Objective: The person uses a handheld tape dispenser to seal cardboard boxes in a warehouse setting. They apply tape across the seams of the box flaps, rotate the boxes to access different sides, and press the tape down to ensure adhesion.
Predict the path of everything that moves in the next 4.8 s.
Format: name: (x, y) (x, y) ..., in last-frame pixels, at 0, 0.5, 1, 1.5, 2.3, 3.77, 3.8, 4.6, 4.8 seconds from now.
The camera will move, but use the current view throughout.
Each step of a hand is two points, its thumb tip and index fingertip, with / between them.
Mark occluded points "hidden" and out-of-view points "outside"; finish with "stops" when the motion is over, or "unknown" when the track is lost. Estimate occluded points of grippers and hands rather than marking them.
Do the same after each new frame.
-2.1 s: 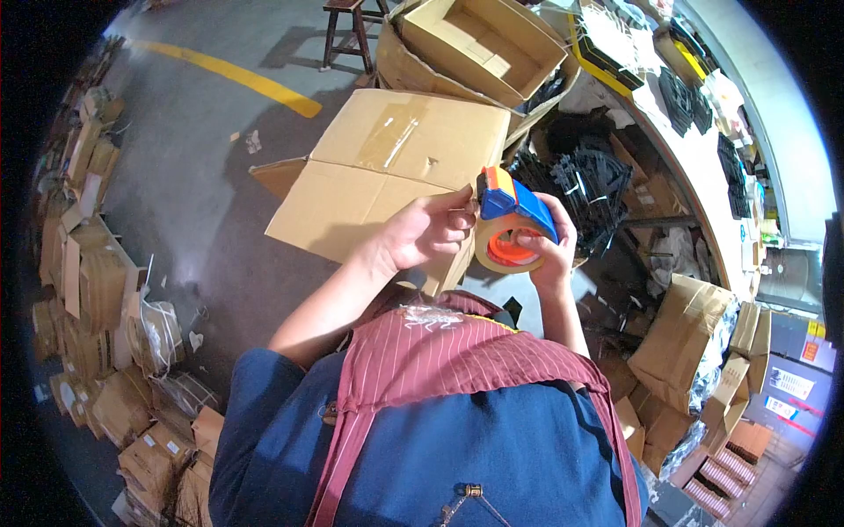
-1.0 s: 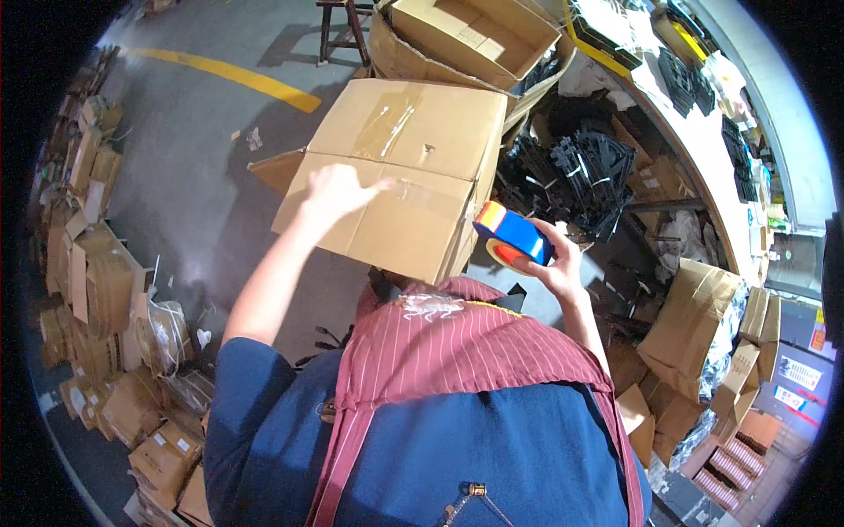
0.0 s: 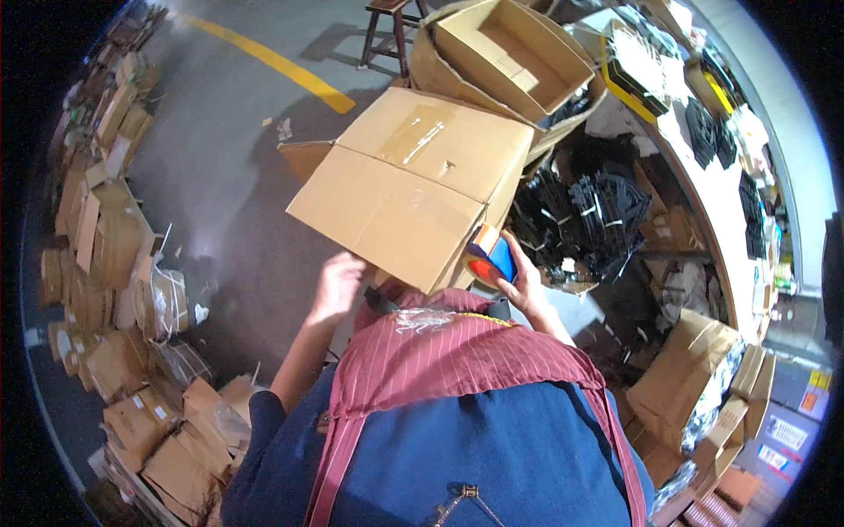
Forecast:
blue and orange tape dispenser: (492, 258) (484, 249) (464, 276) (503, 278) (497, 276) (518, 282) stops
taped brown cardboard box: (413, 182) (403, 179) (394, 201) (402, 201) (408, 203) (419, 210) (419, 209) (435, 214) (435, 214)
left hand: (358, 268)/(362, 250) (446, 255)/(438, 239) (422, 305)/(416, 283) (423, 287)/(418, 272) (446, 289)/(446, 283) (471, 296)/(457, 273) (473, 295)/(458, 273) (450, 348)/(425, 363) (472, 287)/(461, 242)
right hand: (495, 281)/(508, 236) (487, 267)/(502, 222) (470, 294)/(473, 254) (509, 304)/(513, 259) (506, 300)/(512, 259) (529, 315)/(533, 282) (529, 316)/(533, 284) (532, 317)/(533, 276) (534, 319)/(532, 274)

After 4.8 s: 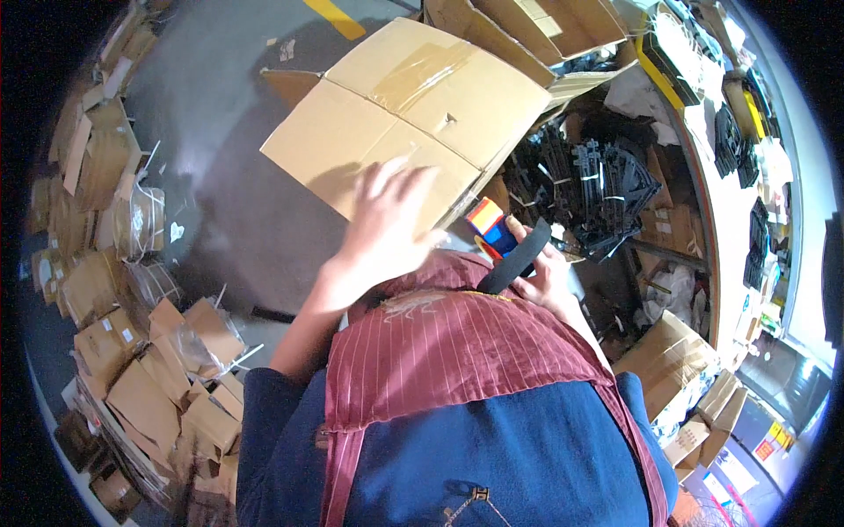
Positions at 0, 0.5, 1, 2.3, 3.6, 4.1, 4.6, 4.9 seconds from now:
blue and orange tape dispenser: (493, 231) (502, 236) (510, 242) (332, 76) (461, 245) (453, 235) (453, 242) (448, 251)
taped brown cardboard box: (406, 125) (416, 127) (415, 126) (378, 132) (392, 133) (394, 120) (387, 140) (389, 170)
left hand: (438, 222)/(433, 167) (448, 213)/(465, 160) (453, 209)/(458, 160) (287, 113)/(294, 113) (295, 79)/(297, 83) (367, 193)/(392, 190) (451, 278)/(457, 291) (470, 281)/(483, 296)
right hand: (506, 276)/(512, 225) (509, 283)/(514, 238) (508, 277)/(512, 232) (327, 78)/(324, 52) (459, 266)/(463, 230) (453, 252)/(456, 216) (449, 246)/(454, 217) (443, 255)/(449, 226)

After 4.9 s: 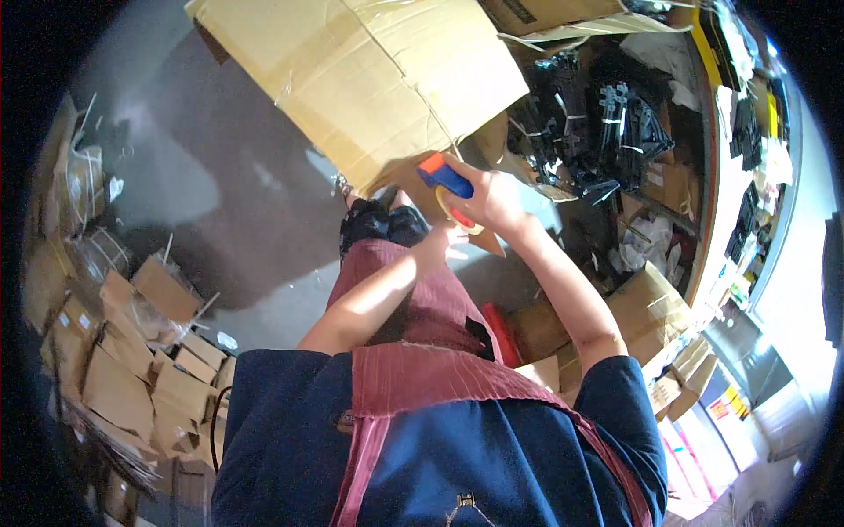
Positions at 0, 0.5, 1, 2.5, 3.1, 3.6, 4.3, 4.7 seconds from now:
blue and orange tape dispenser: (450, 188) (452, 184) (437, 193) (465, 133) (493, 135) (475, 140) (438, 158) (421, 152)
taped brown cardboard box: (376, 79) (393, 100) (371, 88) (310, 18) outside outside outside outside
left hand: (463, 218)/(474, 235) (475, 208)/(496, 207) (408, 223)/(397, 224) (347, 133)/(371, 126) (312, 121)/(319, 149) (332, 122)/(336, 110) (339, 163)/(342, 137) (334, 151)/(325, 129)
right hand: (443, 194)/(450, 156) (450, 186)/(445, 150) (426, 186)/(428, 160) (460, 145)/(472, 81) (488, 150)/(510, 98) (463, 156)/(507, 110) (431, 175)/(458, 131) (414, 173)/(444, 135)

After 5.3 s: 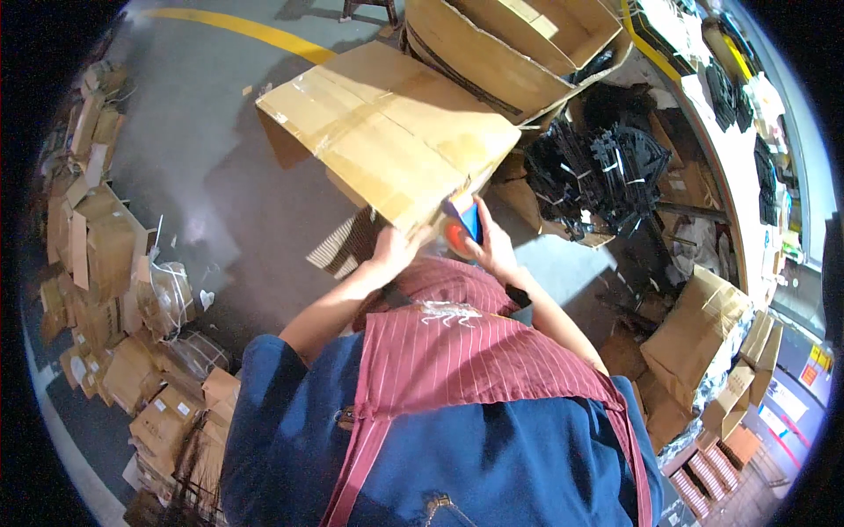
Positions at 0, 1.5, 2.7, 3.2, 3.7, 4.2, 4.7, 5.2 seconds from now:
blue and orange tape dispenser: (462, 225) (345, 174) (524, 252) (522, 251) (511, 246) (515, 258) (525, 265) (537, 262)
taped brown cardboard box: (389, 134) (426, 167) (428, 159) (427, 157) (428, 161) (425, 193) (433, 210) (432, 202)
left hand: (427, 230)/(424, 209) (311, 206)/(318, 193) (287, 175)/(295, 169) (285, 176)/(294, 172) (361, 215)/(381, 194) (467, 246)/(493, 247) (504, 262)/(546, 251) (513, 278)/(521, 269)
right hand: (463, 240)/(479, 196) (337, 176)/(332, 153) (528, 264)/(515, 223) (526, 263)/(514, 224) (512, 256)/(503, 217) (514, 265)/(502, 237) (524, 271)/(508, 248) (531, 267)/(529, 250)

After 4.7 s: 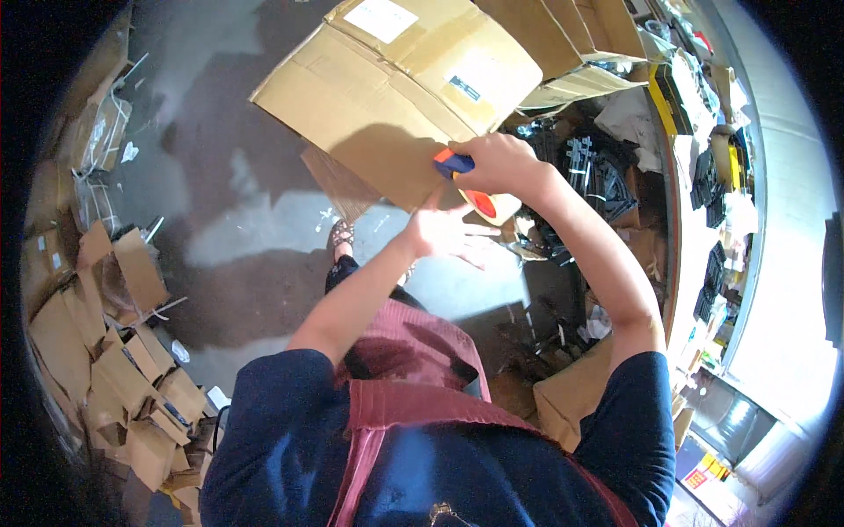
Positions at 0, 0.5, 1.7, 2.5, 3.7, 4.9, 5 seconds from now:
blue and orange tape dispenser: (467, 178) (481, 183) (477, 161) (348, 11) (446, 204) (425, 200) (429, 196)
taped brown cardboard box: (396, 95) (397, 94) (401, 69) (399, 95) (357, 97) stops
left hand: (440, 180)/(487, 199) (438, 218)/(450, 214) (444, 152)/(441, 140) (293, 20)/(297, 23) (245, 27)/(256, 31) (314, 189)/(321, 175) (353, 222)/(346, 196)
right hand: (464, 180)/(455, 156) (474, 181)/(476, 169) (484, 176)/(498, 126) (345, 10)/outside (448, 230)/(448, 189) (424, 219)/(422, 189) (423, 211)/(428, 178)

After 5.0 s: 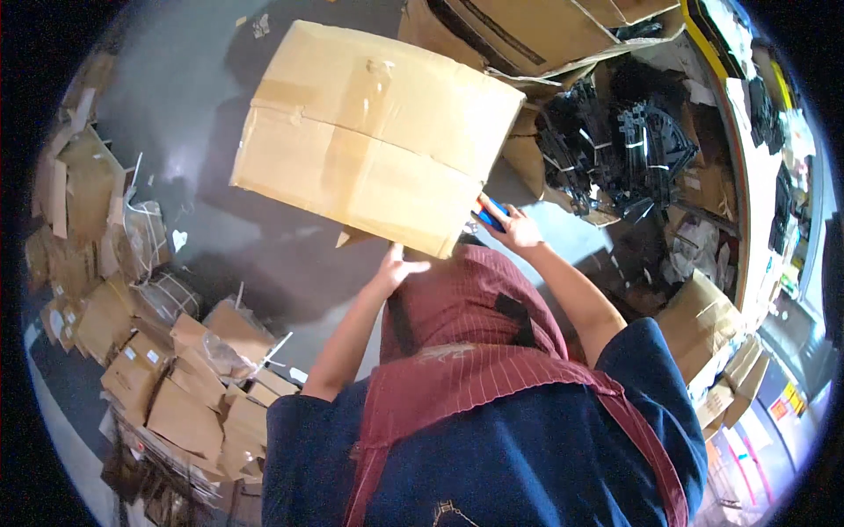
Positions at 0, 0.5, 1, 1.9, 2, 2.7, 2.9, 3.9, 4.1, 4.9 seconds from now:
blue and orange tape dispenser: (491, 213) (490, 152) (404, 82) (373, 59) (384, 74) (552, 259) (542, 250) (506, 215) (446, 168) (332, 131)
taped brown cardboard box: (373, 136) (393, 128) (445, 115) (429, 92) (432, 88) (427, 82) (421, 82) (425, 94) (412, 136) (380, 116)
left hand: (428, 263)/(411, 233) (409, 170)/(405, 163) (262, 114)/(271, 98) (270, 75)/(284, 75) (265, 79)/(279, 78) (246, 93)/(266, 83) (236, 94)/(261, 84) (486, 196)/(475, 163) (345, 98)/(356, 104) (204, 76)/(214, 71)
right hand: (489, 229)/(484, 197) (493, 175)/(485, 126) (396, 87)/(386, 46) (377, 69)/(378, 12) (386, 89)/(389, 28) (555, 290)/(557, 237) (544, 278)/(546, 230) (502, 237)/(509, 179) (451, 197)/(445, 105) (327, 144)/(327, 100)

